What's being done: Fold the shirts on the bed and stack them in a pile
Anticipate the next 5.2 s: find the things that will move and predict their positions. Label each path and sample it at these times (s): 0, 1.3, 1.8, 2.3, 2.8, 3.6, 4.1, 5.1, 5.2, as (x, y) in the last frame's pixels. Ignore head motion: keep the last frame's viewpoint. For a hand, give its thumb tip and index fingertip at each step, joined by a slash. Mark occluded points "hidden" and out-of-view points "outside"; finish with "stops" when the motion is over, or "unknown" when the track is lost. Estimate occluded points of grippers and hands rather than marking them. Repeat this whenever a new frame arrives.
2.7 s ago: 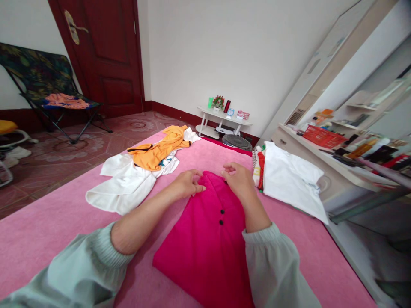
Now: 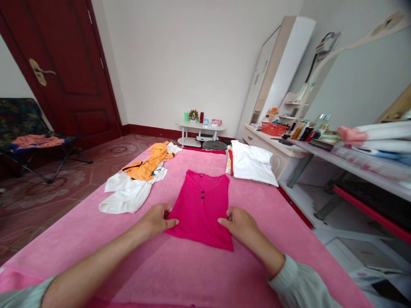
magenta buttoned shirt: (202, 208) (264, 174) (247, 155) (247, 159) (247, 159) (250, 162) stops
right hand: (222, 217)/(227, 221) (262, 162)/(257, 160) (248, 154)/(249, 153) (258, 157)/(260, 154) (261, 162)/(267, 160) (213, 195)/(211, 186) (214, 199)/(209, 192) (213, 199)/(210, 188) (211, 199)/(209, 188)

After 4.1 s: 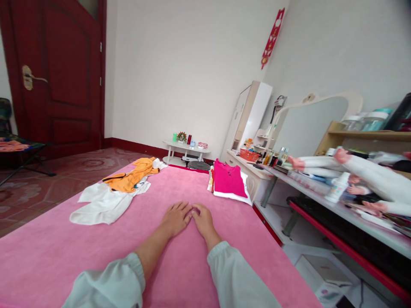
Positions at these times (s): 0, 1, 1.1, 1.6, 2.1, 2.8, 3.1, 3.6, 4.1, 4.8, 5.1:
left hand: (191, 214)/(193, 206) (190, 213)/(191, 205) (188, 212)/(191, 207) (184, 211)/(188, 211) (185, 209)/(187, 210) (181, 207)/(183, 208) (183, 209)/(186, 209) (179, 214)/(183, 213) unknown

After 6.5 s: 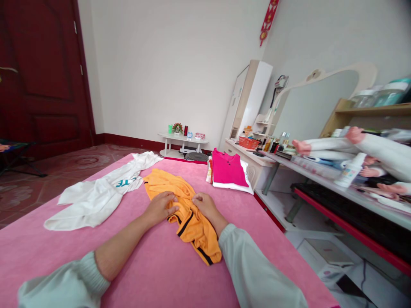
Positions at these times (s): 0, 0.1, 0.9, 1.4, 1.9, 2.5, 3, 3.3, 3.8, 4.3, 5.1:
orange shirt with black trim: (185, 212) (185, 212) (188, 204) (187, 204) (181, 209) (178, 201) (195, 194) (181, 196) (173, 194) (152, 230) (198, 222)
left hand: (178, 207)/(177, 203) (178, 207)/(176, 204) (176, 206)/(172, 208) (176, 207)/(171, 208) (172, 201)/(168, 204) (163, 192)/(160, 195) (166, 193)/(167, 192) (173, 219)/(174, 195) (155, 191)/(156, 188) (179, 178)/(182, 183) (180, 230)/(170, 228)
right hand: (194, 201)/(193, 201) (194, 200)/(194, 202) (198, 200)/(195, 200) (194, 202)/(194, 199) (199, 199)/(200, 199) (203, 195)/(205, 187) (241, 180)/(243, 179) (208, 195)/(215, 183) (200, 211)/(199, 209) (182, 199)/(185, 179) (233, 179)/(233, 180)

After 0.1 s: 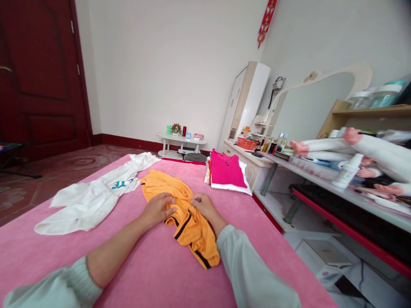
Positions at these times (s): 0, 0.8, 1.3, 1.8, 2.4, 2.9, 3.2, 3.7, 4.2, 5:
orange shirt with black trim: (182, 214) (185, 206) (185, 206) (178, 212) (175, 203) (192, 196) (178, 198) (170, 196) (148, 233) (195, 224)
left hand: (175, 209)/(174, 206) (173, 208)/(169, 211) (173, 209)/(168, 210) (169, 203)/(165, 206) (160, 194)/(157, 197) (163, 195)/(164, 193) (170, 221)/(171, 197) (152, 193)/(153, 190) (176, 179)/(179, 185) (177, 233)/(167, 231)
right hand: (192, 202)/(192, 203) (196, 202)/(193, 202) (191, 204)/(192, 201) (197, 201)/(197, 201) (201, 196)/(203, 189) (239, 181)/(241, 180) (205, 196)/(213, 184) (197, 213)/(197, 211) (179, 201)/(182, 181) (231, 180)/(231, 181)

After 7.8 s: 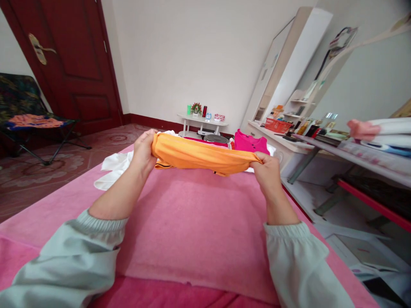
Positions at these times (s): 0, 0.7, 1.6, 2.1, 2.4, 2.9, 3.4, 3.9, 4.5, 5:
orange shirt with black trim: (205, 157) (193, 197) (194, 195) (191, 194) (186, 196) (192, 216) (202, 206) (205, 204) (195, 204) (189, 206)
left hand: (153, 130)/(156, 133) (180, 169)/(179, 165) (156, 166)/(157, 165) (151, 191)/(158, 175) (143, 191)/(147, 185) (158, 196)/(156, 193) (203, 175)/(200, 167) (204, 174)/(200, 167) (198, 168)/(198, 166) (168, 165)/(165, 163)
right hand: (251, 163)/(245, 160) (221, 183)/(225, 178) (235, 181)/(237, 175) (234, 209)/(225, 193) (250, 221)/(237, 218) (254, 230)/(249, 233) (237, 168)/(233, 166) (233, 156)/(232, 156) (207, 166)/(209, 162) (208, 166)/(210, 162)

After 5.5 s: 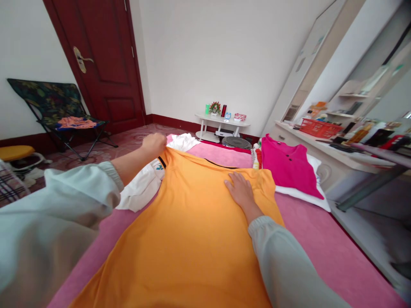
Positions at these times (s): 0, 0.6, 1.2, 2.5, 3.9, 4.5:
orange shirt with black trim: (196, 229) (205, 227) (212, 218) (213, 226) (201, 221) (196, 219)
left hand: (164, 150)/(164, 149) (195, 164)/(196, 157) (193, 147)/(195, 144) (192, 209)/(194, 191) unknown

